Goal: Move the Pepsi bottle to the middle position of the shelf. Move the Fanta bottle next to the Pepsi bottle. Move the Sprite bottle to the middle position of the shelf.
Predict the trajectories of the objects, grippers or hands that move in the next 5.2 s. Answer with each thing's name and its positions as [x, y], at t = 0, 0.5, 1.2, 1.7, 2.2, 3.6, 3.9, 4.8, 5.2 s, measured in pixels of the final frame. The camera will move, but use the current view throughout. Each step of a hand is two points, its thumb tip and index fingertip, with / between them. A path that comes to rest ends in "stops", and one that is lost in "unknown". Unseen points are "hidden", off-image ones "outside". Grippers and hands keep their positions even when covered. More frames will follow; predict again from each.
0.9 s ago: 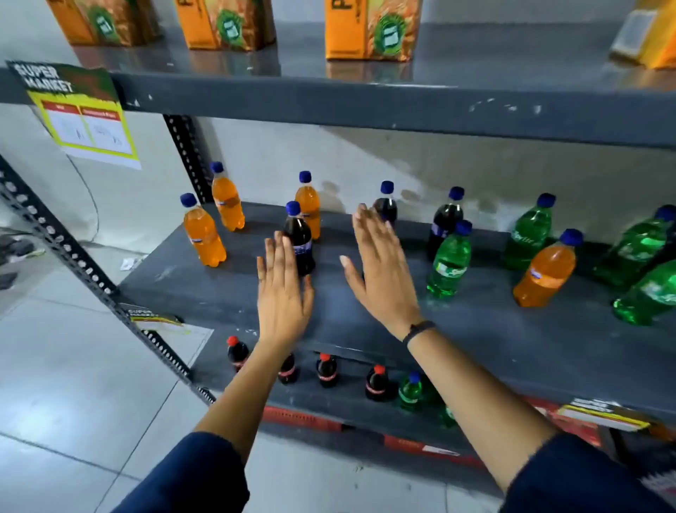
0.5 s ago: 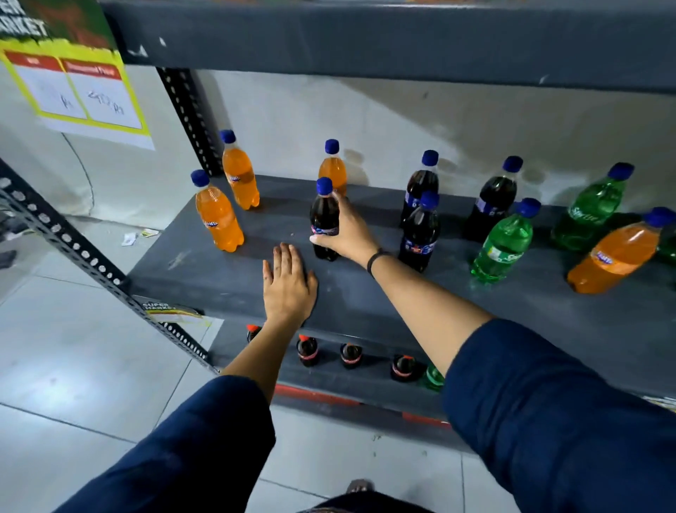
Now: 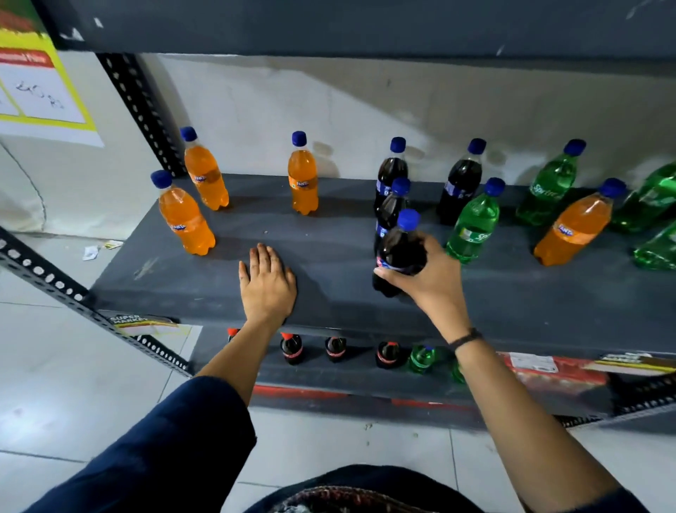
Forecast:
Pepsi bottle with blue cap: [399, 254] [421, 251] [421, 251] [421, 251] [421, 251] [421, 251] [421, 251] [480, 229] [478, 229]
orange Fanta bottle: [576, 225] [576, 225] [546, 268] [322, 226] [307, 218] [304, 224] stops
green Sprite bottle: [474, 224] [474, 224] [474, 224] [474, 224] [474, 224] [567, 227] [587, 232] stops
left hand: [286, 268]/[267, 247] [283, 268]/[265, 248] [286, 268]/[268, 248] [285, 269]/[265, 248] [285, 269]/[266, 249] [364, 268]/[353, 248] [364, 268]/[353, 247] [367, 268]/[353, 245] [410, 253]/[373, 238]
right hand: [380, 268]/[405, 237] [458, 263]/[499, 242] [498, 282]/[528, 291] [297, 259]/[326, 239] [286, 249]/[319, 221] [538, 249]/[565, 242] [557, 249]/[594, 239] [450, 250]/[482, 242] [451, 252]/[483, 243]

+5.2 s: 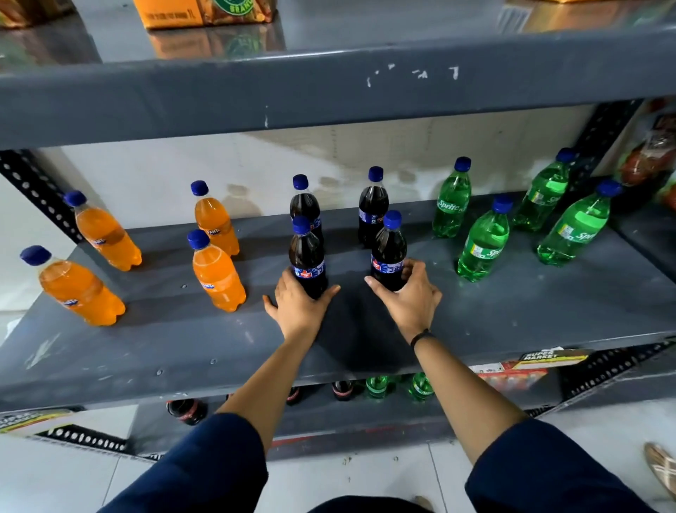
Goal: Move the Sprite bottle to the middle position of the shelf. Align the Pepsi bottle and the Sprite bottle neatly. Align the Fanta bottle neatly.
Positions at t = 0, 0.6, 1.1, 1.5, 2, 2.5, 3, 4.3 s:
green Sprite bottle: [484, 240] [484, 240] [484, 240] [484, 240] [471, 244] [462, 246] [474, 251] [474, 251]
green Sprite bottle: [576, 225] [576, 225] [576, 225] [576, 225] [574, 231] [588, 230] [607, 228] hidden
left hand: [332, 285]/[295, 275] [326, 285]/[294, 279] [364, 315]/[341, 314] [500, 292]/[455, 269] [490, 271]/[458, 259] [490, 276]/[455, 254] [329, 318]/[317, 309] [113, 308]/[74, 308]
right hand: [369, 278]/[400, 264] [377, 284]/[396, 262] [469, 279]/[479, 283] [546, 263]/[597, 250] [547, 259]/[571, 246] [554, 265]/[592, 246] [394, 322]/[412, 309] [184, 303]/[218, 285]

